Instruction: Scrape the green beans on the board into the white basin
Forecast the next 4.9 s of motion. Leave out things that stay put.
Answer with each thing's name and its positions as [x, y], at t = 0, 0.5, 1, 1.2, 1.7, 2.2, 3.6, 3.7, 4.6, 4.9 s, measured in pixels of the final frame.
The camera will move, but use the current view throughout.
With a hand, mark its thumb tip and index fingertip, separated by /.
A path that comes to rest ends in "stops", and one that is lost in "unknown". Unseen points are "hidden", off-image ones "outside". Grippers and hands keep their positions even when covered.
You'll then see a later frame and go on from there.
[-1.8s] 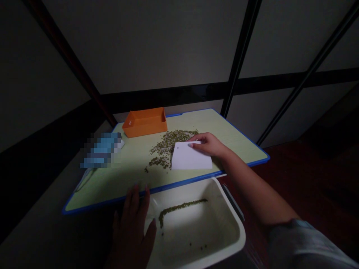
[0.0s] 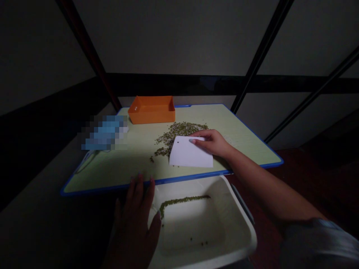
white plastic scraper: [190, 152] [191, 158] [193, 159] [195, 161] [197, 142] [202, 145] stops
right hand: [192, 142]/[188, 139] [191, 146]/[186, 143] [193, 148]/[188, 145] [194, 147]/[189, 145] [203, 131]/[200, 128] [204, 135]/[201, 133] stops

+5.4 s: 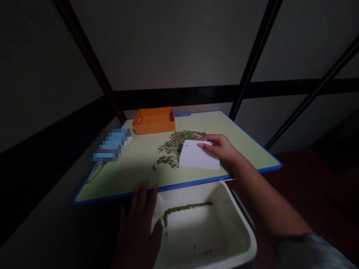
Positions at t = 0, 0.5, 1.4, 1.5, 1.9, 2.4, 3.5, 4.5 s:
white plastic scraper: [199, 155] [200, 157] [196, 157] [195, 157] [194, 159] [196, 157] [171, 189] [191, 159]
right hand: [200, 146]/[197, 143] [200, 147]/[196, 144] [196, 146]/[193, 143] [196, 146]/[192, 143] [195, 148]/[191, 144] [198, 147]/[194, 143] [178, 214]/[167, 196] [211, 178]/[198, 162]

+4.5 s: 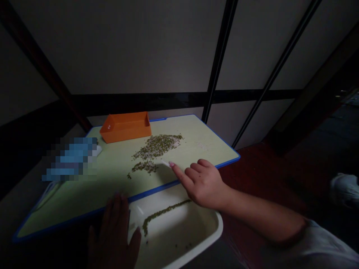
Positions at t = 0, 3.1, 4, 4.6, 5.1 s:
white plastic scraper: [164, 164] [163, 147] [168, 149] [166, 153] [165, 161]
right hand: [184, 178]/[171, 166] [171, 134]/[177, 142] [177, 133]/[176, 136] [173, 137]/[173, 140] [166, 146]/[164, 148]

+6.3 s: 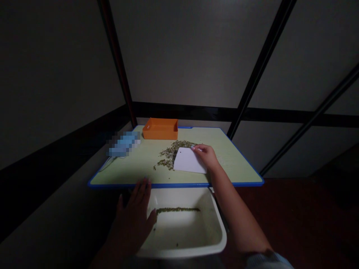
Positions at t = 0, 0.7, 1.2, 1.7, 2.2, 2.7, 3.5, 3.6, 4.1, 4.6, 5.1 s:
white plastic scraper: [189, 161] [189, 160] [189, 162] [189, 161] [188, 162] [183, 164] [182, 169] [183, 169] [185, 165] [190, 156] [188, 159]
right hand: [193, 148]/[192, 149] [192, 147]/[191, 150] [191, 149]/[191, 151] [192, 148]/[191, 150] [191, 149]/[190, 151] [186, 151]/[185, 153] [182, 155]/[182, 159] [182, 155]/[182, 159] [187, 151]/[187, 155] [196, 145]/[194, 148] [192, 148]/[191, 150]

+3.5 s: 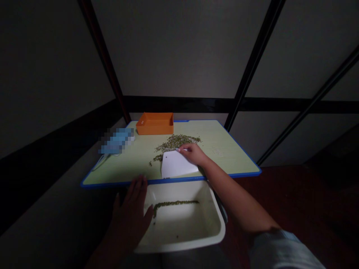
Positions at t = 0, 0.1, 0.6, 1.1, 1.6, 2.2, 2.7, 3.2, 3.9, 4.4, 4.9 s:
white plastic scraper: [178, 164] [179, 164] [182, 160] [186, 150] [184, 154] [185, 153] [186, 153] [193, 152] [189, 154] stops
right hand: [177, 150]/[178, 154] [178, 150]/[179, 154] [182, 145]/[183, 149] [191, 139]/[190, 141] [187, 142]/[186, 144] [188, 142]/[187, 144] [189, 141]/[188, 143] [195, 140]/[195, 143] [191, 141]/[191, 144] stops

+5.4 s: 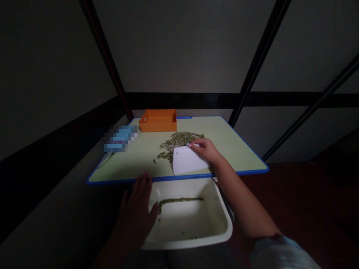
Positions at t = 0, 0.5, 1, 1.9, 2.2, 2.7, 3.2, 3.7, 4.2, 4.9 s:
white plastic scraper: [190, 160] [189, 161] [192, 150] [195, 149] [194, 150] [194, 153] [191, 155] [186, 160] [192, 147] [192, 150]
right hand: [188, 145]/[189, 149] [189, 145]/[190, 150] [196, 137]/[197, 142] [198, 137]/[199, 141] [197, 138]/[199, 142] [196, 139]/[197, 143] [192, 141]/[194, 146] [186, 146]/[188, 151] [197, 136]/[197, 141] [196, 138]/[197, 142]

